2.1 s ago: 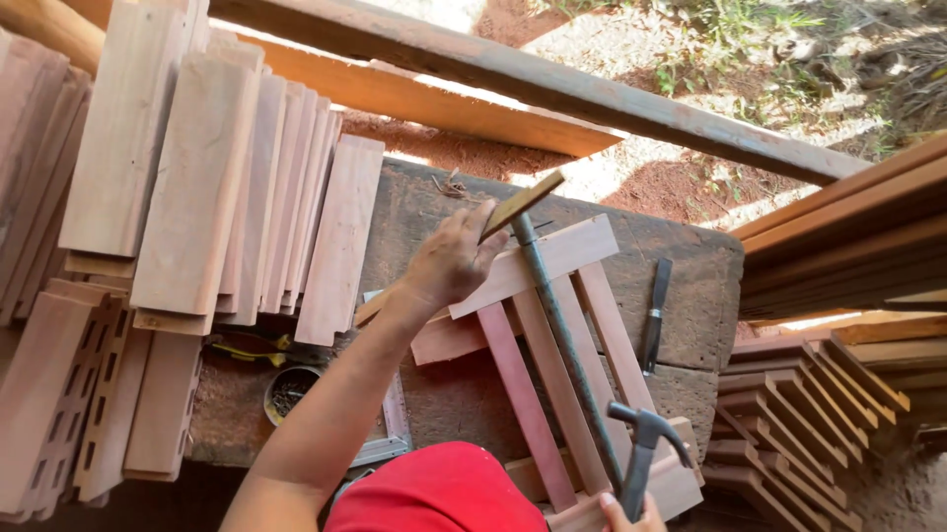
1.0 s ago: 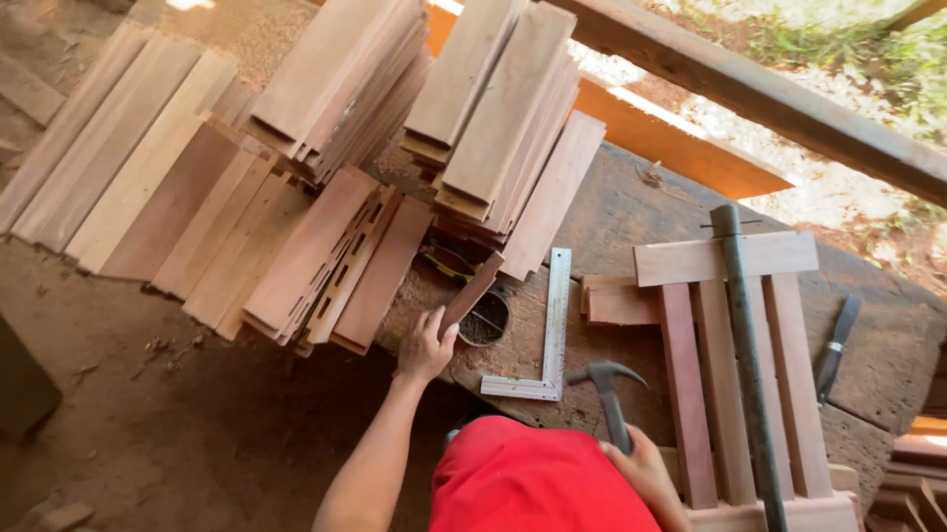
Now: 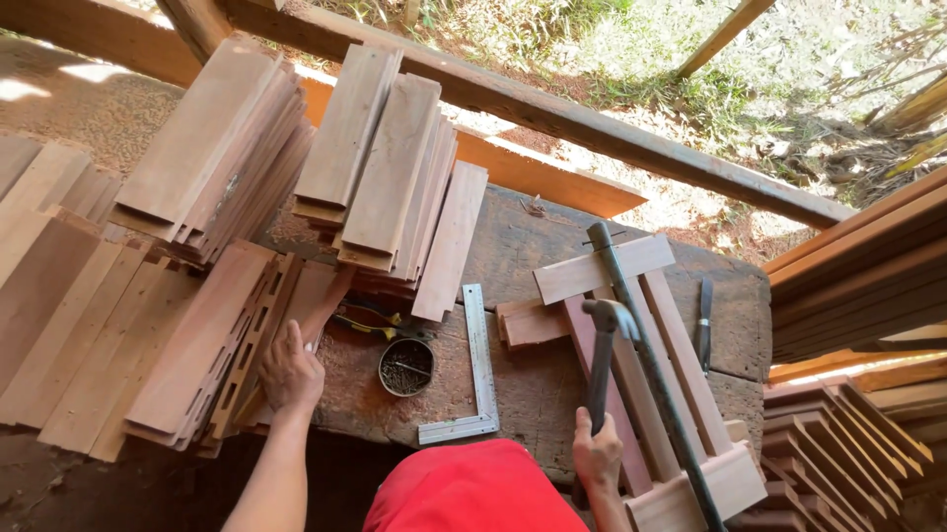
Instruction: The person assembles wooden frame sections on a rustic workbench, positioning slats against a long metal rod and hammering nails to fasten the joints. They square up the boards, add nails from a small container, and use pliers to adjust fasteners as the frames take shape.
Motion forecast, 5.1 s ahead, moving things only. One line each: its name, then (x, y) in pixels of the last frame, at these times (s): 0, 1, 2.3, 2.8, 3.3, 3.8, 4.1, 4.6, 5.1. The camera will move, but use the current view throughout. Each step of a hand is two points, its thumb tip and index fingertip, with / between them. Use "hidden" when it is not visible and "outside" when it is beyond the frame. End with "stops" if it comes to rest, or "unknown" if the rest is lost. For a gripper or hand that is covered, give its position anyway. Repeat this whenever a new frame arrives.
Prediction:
claw hammer: (601, 369) (622, 361) (637, 357) (664, 354) (519, 386) (469, 336) (467, 323) (480, 340) (480, 340)
loose wooden slat: (314, 322) (313, 319) (308, 321) (320, 321) (294, 332) (307, 332) (331, 330) stops
left hand: (308, 351)/(291, 320) (307, 348)/(287, 318) (304, 342)/(284, 318) (314, 342)/(293, 319) (287, 373)/(266, 351) (294, 378)/(272, 350) (377, 368)/(369, 338) outside/(605, 531) (565, 490)/(577, 459)
right hand: (583, 413)/(585, 426) (607, 386)/(611, 395) (619, 379)/(627, 393) (648, 368)/(644, 385) (521, 432)/(530, 417) (480, 389)/(491, 360) (487, 390)/(496, 367) unknown

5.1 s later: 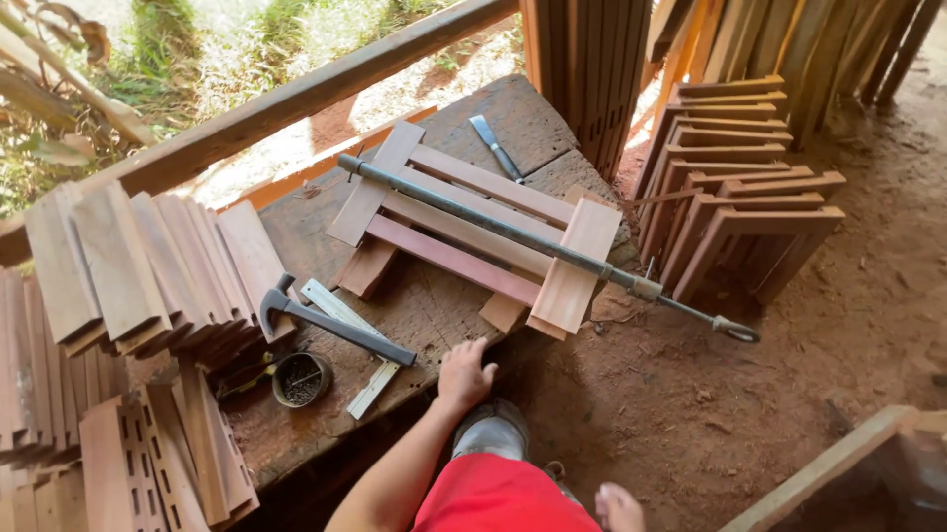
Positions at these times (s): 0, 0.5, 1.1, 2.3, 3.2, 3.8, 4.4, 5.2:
slatted wooden frame: (473, 226) (461, 218) (451, 211) (469, 225) (453, 221) (458, 226) (456, 221) (468, 230)
long metal pipe clamp: (540, 244) (517, 243) (505, 242) (496, 231) (467, 220) (472, 222) (484, 224) (502, 240)
stack of short wooden support boards: (365, 267) (365, 267) (365, 267) (400, 264) (380, 254) (372, 255) (362, 258) (362, 258)
left hand: (492, 365)/(482, 338) (504, 344)/(485, 306) (457, 319)/(444, 296) (405, 297)/(378, 264) (391, 269)/(360, 252) (384, 267)/(350, 251) (361, 279)/(334, 267) (333, 393)/(328, 385)
right hand: (605, 488)/(602, 484) (553, 305)/(574, 319) (545, 322)/(552, 326) (521, 254)/(532, 230) (483, 239)/(487, 228) (487, 238)/(484, 219) (514, 305)/(508, 283) (539, 372)/(531, 352)

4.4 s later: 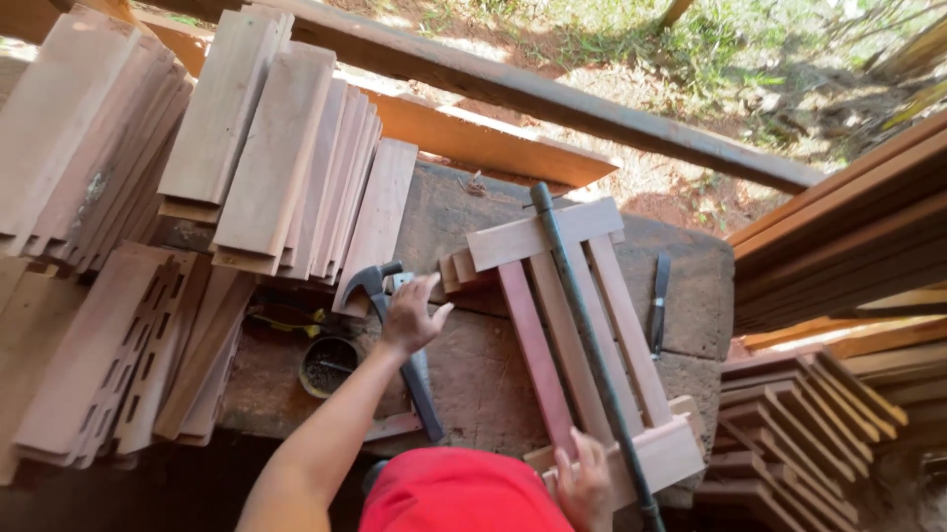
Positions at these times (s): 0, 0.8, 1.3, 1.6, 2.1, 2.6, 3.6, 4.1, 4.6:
claw hammer: (402, 355) (402, 355) (402, 355) (402, 355) (398, 365) (410, 363) outside outside outside
long metal pipe clamp: (599, 362) (604, 393) stops
small nail: hidden hidden hidden hidden hidden hidden (358, 345) (347, 338) (338, 341)
left hand: (447, 304)/(434, 274) (331, 379)/(332, 364) (341, 374)/(338, 372) (324, 380)/(336, 367) (327, 386)/(327, 369) (377, 388)/(380, 373) (365, 356)/(362, 353) (348, 342)/(345, 340) (325, 342)/(326, 334)
right hand: (558, 456)/(572, 433) (522, 523)/(530, 496) (491, 529)/(497, 498) (462, 483)/(472, 459) (431, 453)/(441, 414) (425, 440)/(437, 408) outside outside outside

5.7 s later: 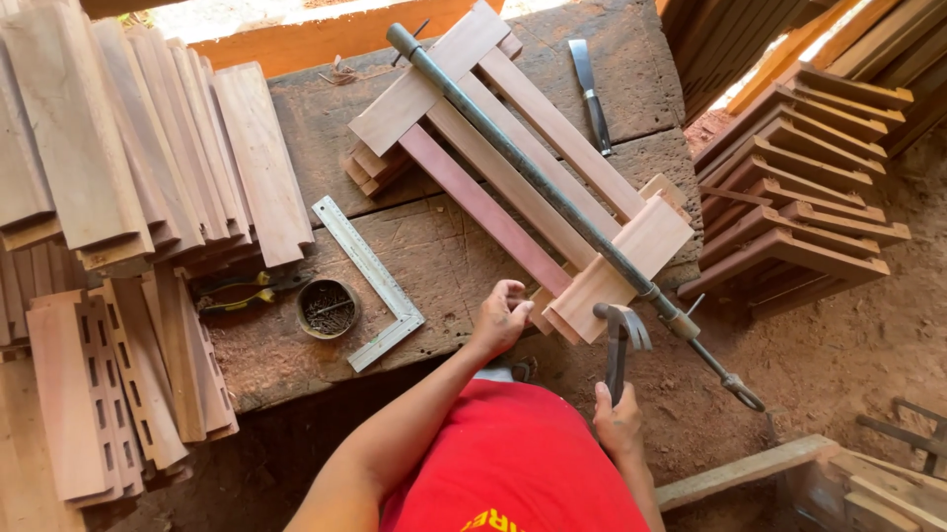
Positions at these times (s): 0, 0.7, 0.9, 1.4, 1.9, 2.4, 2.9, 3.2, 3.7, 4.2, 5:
claw hammer: (616, 362) (607, 357) (602, 357) (597, 366) (598, 364) (600, 364) (592, 347) (590, 346) (583, 344) (627, 360) (591, 342)
small nail: (521, 301) (529, 280) (538, 271) (560, 279) (560, 278) (565, 281) (571, 282) (573, 283) (570, 284) hidden hidden
left hand: (526, 305)/(523, 289) (528, 285)/(535, 277) (535, 275)/(541, 269) (556, 278)/(561, 277) (559, 279)/(562, 277) (555, 282)/(566, 279) (564, 284)/(569, 281) (566, 284)/(568, 283) (564, 285)/(569, 284) (562, 218)/(557, 180) (561, 228)/(557, 184)
right hand: (601, 388)/(605, 396) (594, 374)/(591, 381) (589, 369)/(585, 377) (585, 373)/(583, 386) (584, 371)/(576, 390) (587, 376)/(584, 385) (579, 367)/(584, 370) (576, 369)/(584, 366) (571, 366)/(577, 370) (599, 386)/(611, 370) (579, 373)/(589, 363)

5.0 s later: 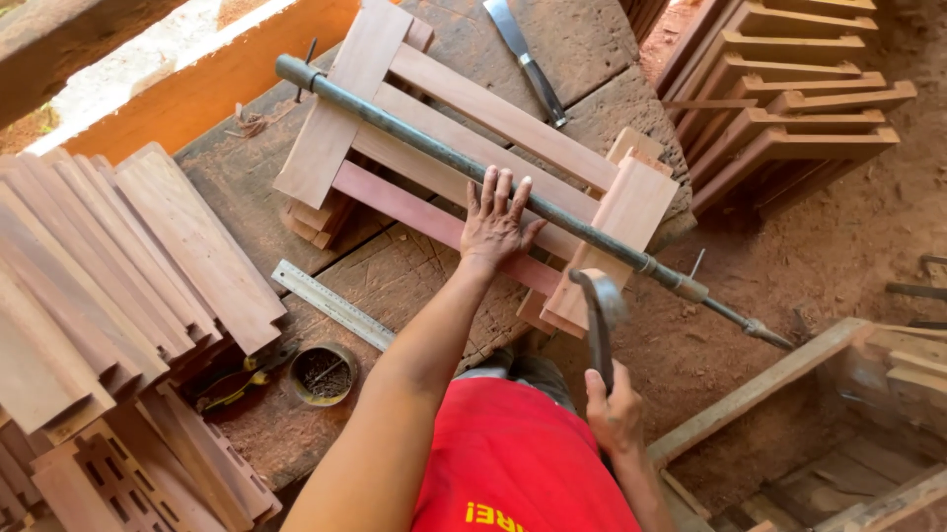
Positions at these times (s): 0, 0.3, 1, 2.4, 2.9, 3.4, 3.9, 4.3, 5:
claw hammer: (599, 340) (593, 348) (630, 360) (626, 329) (613, 333) (587, 347) (585, 349) (586, 354) (588, 356)
small nail: hidden hidden hidden hidden hidden (306, 358) (531, 269) (562, 260) (564, 261)
left hand: (542, 223)/(525, 178) (543, 223)/(525, 178) (540, 220)/(525, 177) (322, 375)/(322, 371) (333, 369)/(339, 364) (306, 361)/(306, 355) (528, 273)/(530, 272) (559, 264)/(557, 260) (560, 261)/(559, 259)
right hand: (593, 377)/(602, 360) (588, 377)/(594, 373) (601, 389)/(608, 375) (607, 366)/(616, 373) (598, 371)/(609, 378) (573, 381)/(581, 381) (575, 382)/(582, 384) (573, 386)/(579, 388) (574, 387)/(579, 393)

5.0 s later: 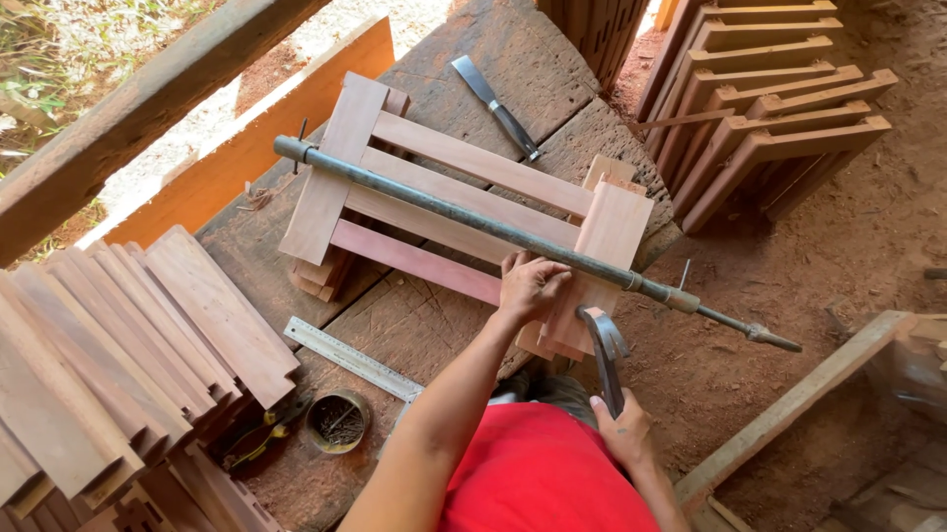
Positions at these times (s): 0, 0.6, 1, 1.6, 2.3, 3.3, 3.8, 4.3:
claw hammer: (608, 369) (608, 370) (610, 369) (610, 340) (632, 336) (605, 339) (615, 334) (623, 337)
left hand: (566, 275)/(566, 274) (567, 275)/(566, 272) (569, 280)/(566, 277) (569, 278)/(569, 275) (519, 266)/(533, 257) (514, 236)/(506, 204) stops
right hand: (597, 401)/(603, 407) (600, 402)/(607, 404) (600, 404)/(607, 403) (607, 368)/(615, 356) (619, 370)/(625, 353) (599, 366)/(604, 363) (613, 368)/(619, 363) (615, 370)/(628, 361)

